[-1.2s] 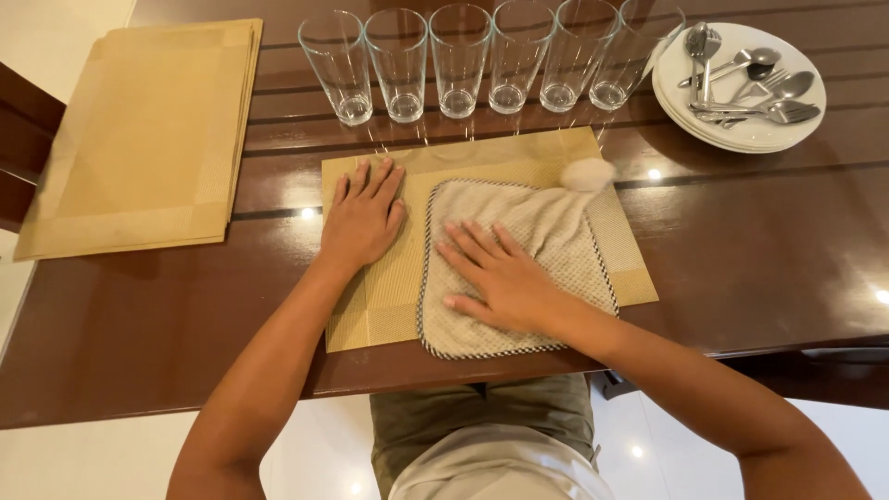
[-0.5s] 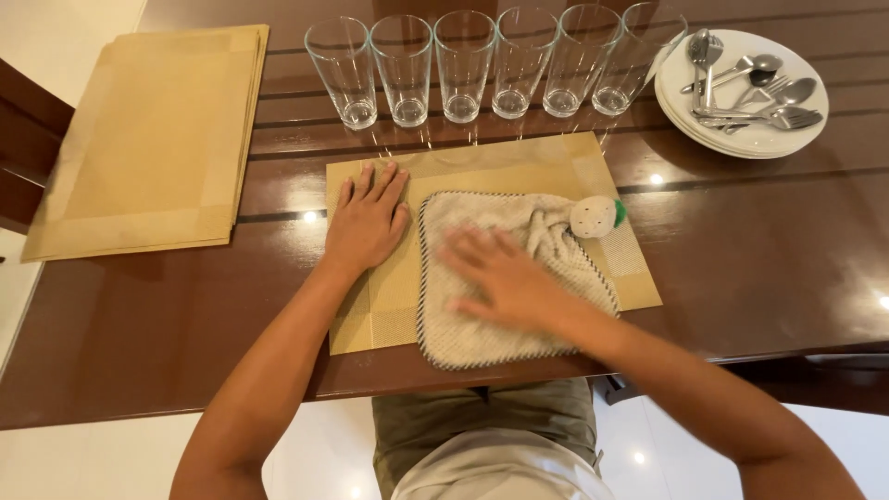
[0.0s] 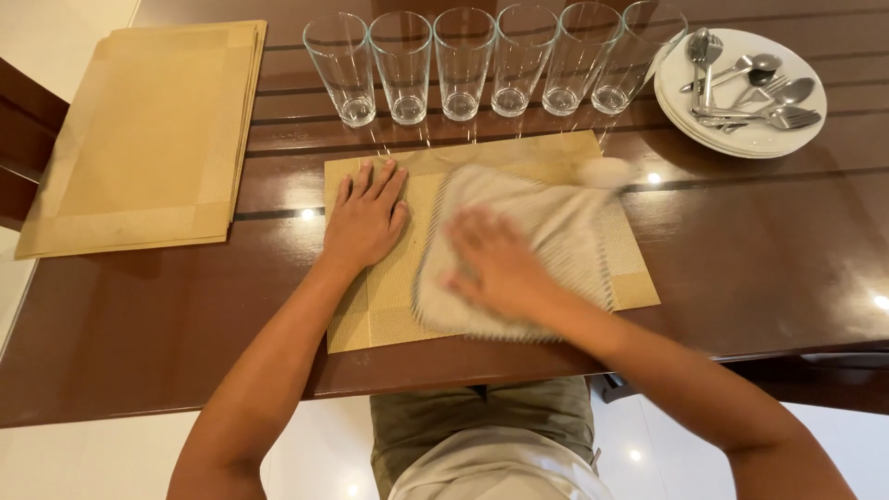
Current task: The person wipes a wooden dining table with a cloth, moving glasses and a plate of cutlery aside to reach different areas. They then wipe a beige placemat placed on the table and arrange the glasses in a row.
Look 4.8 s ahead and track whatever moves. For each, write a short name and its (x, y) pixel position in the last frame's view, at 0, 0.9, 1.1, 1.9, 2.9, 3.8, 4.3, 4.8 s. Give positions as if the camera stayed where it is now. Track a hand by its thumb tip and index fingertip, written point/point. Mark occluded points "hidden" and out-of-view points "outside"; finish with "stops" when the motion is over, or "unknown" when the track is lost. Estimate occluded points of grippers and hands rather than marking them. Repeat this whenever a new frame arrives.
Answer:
beige cloth with striped trim: (517, 253) (535, 230) (574, 201) (522, 242) (547, 200) (489, 250) (484, 247) (486, 241)
right hand: (449, 280)/(450, 225) (478, 237)/(482, 189) (508, 202)/(524, 159) (456, 267)/(462, 212) (485, 206)/(498, 162) (429, 273)/(425, 216) (422, 270)/(423, 215) (416, 253)/(421, 198)

